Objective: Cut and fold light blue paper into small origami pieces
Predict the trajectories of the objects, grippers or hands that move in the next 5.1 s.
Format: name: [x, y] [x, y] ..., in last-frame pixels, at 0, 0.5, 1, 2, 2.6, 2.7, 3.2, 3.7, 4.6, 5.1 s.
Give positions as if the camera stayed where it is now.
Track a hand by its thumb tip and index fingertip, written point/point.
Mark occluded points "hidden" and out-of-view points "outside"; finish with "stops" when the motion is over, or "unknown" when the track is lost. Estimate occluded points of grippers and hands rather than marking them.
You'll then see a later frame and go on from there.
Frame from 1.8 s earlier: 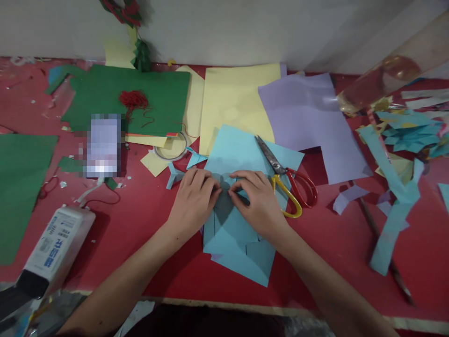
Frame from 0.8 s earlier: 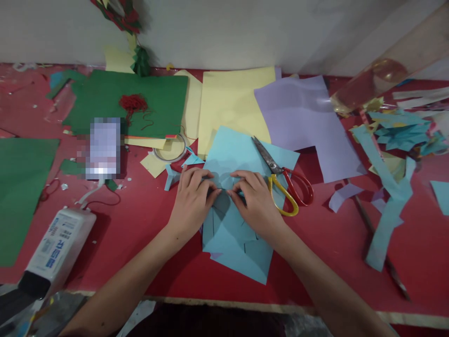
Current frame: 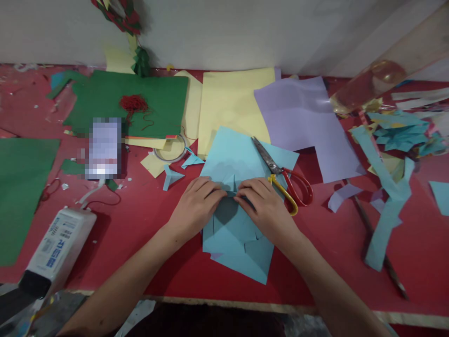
small folded light blue paper: [231, 186] [232, 185] [233, 185] [233, 187] [232, 186] [233, 186] [233, 185] [234, 185] [243, 187] [239, 185]
left hand: [220, 197]/[225, 195] [222, 195]/[231, 194] [222, 191]/[221, 193] [221, 189]/[218, 192] [221, 188]/[216, 189] [220, 188]/[215, 188] [222, 213]/[228, 196] [223, 211]/[226, 194] [229, 190]/[245, 183] [230, 190]/[239, 184]
right hand: [236, 196]/[236, 199] [241, 200]/[237, 199] [241, 193]/[241, 198] [242, 191]/[245, 197] [244, 191]/[248, 196] [243, 191]/[248, 196] [245, 191]/[248, 197] [253, 195]/[251, 197] [248, 196]/[243, 190] [244, 194]/[239, 193]

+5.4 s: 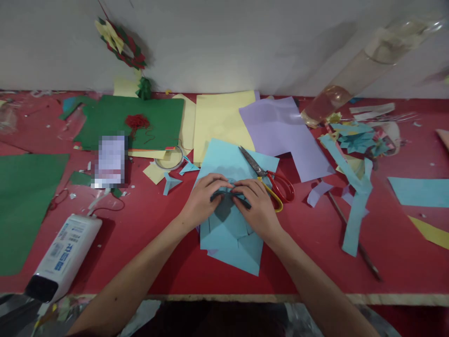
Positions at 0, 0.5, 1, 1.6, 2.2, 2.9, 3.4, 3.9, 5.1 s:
small folded light blue paper: [229, 188] [230, 191] [231, 194] [233, 190] [233, 187] [230, 191] [236, 193] [234, 193] [237, 200]
left hand: [219, 192]/[231, 187] [222, 196]/[233, 182] [235, 204]/[239, 189] [230, 198]/[237, 187] [225, 189]/[231, 186] [229, 191]/[224, 192] [232, 198]/[227, 197] [226, 194]/[226, 193] [219, 205]/[224, 190]
right hand: [236, 195]/[230, 194] [234, 197]/[234, 184] [238, 193]/[244, 174] [233, 198]/[241, 178] [239, 198]/[239, 186] [232, 202]/[235, 193] [246, 189]/[247, 190] [239, 199]/[242, 191] [248, 205]/[244, 204]

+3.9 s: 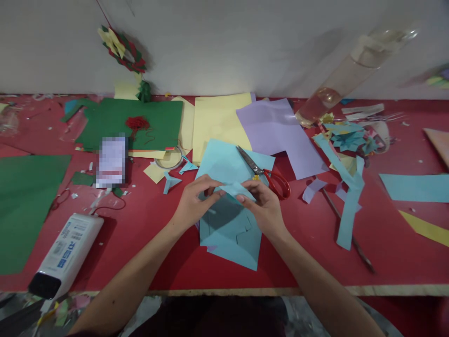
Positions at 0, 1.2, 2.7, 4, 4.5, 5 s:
small folded light blue paper: [232, 190] [235, 196] [236, 193] [230, 196] [232, 199] [236, 198]
left hand: [224, 191]/[225, 190] [218, 202]/[222, 187] [210, 197]/[222, 185] [226, 192]/[225, 188] [221, 198]/[229, 194] [221, 195]/[227, 188]
right hand: [237, 195]/[240, 188] [245, 201]/[241, 199] [247, 199]/[245, 194] [236, 193]/[236, 190] [240, 198]/[235, 194] [246, 198]/[241, 193]

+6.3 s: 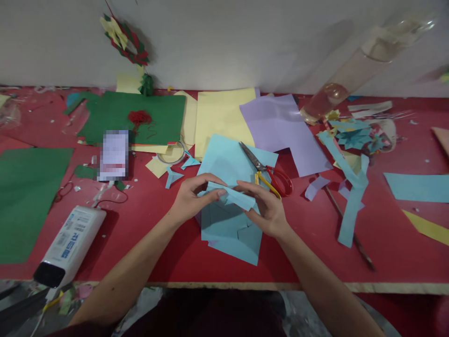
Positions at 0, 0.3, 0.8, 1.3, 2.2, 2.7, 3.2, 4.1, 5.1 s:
small folded light blue paper: [232, 196] [231, 190] [223, 194] [229, 195] [229, 188] [228, 191] [226, 192] [226, 195] [233, 183]
left hand: [225, 191]/[225, 187] [226, 186]/[224, 183] [229, 185]/[225, 180] [227, 198]/[230, 199] [232, 189]/[231, 193] [232, 189]/[217, 199] [231, 187]/[220, 199] [230, 192]/[207, 196] [221, 183]/[230, 174]
right hand: [243, 205]/[239, 181] [240, 197]/[235, 187] [226, 204]/[232, 211] [242, 192]/[238, 186] [236, 192]/[238, 177] [236, 191]/[237, 188] [236, 194]/[237, 190] [230, 197]/[231, 195] [241, 186]/[242, 189]

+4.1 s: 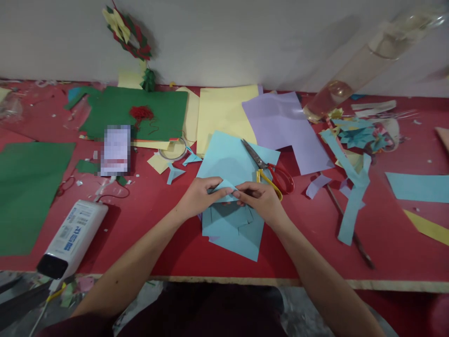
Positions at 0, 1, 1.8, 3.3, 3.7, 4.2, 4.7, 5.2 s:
small folded light blue paper: [227, 191] [235, 180] [233, 179] [232, 186] stops
left hand: [232, 188]/[208, 192] [223, 180]/[232, 170] [216, 166]/[230, 166] [223, 192]/[240, 189] [224, 191]/[236, 173] [225, 191]/[231, 181] [220, 181]/[231, 185] [222, 184]/[232, 172]
right hand: [232, 193]/[232, 192] [243, 183]/[244, 186] [243, 182]/[244, 185] [238, 188]/[241, 191] stops

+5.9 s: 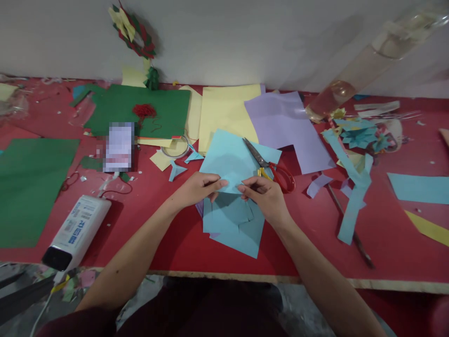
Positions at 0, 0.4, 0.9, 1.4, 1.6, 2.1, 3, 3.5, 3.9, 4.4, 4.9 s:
left hand: [228, 182]/[216, 193] [228, 183]/[210, 196] [228, 181]/[215, 197] [226, 179]/[218, 196] [226, 180]/[219, 195] [229, 185]/[223, 196] [226, 177]/[225, 193] [226, 179]/[226, 188] [226, 184]/[229, 186] [222, 177]/[226, 176] [228, 187]/[231, 180]
right hand: [237, 188]/[241, 185] [240, 183]/[241, 186] [242, 180]/[242, 184] [246, 178]/[246, 183] [246, 178]/[246, 183] [247, 177]/[248, 181] [245, 179]/[246, 184] [243, 180]/[244, 183] [244, 181]/[247, 181] [240, 189]/[237, 181] [243, 189]/[243, 183]

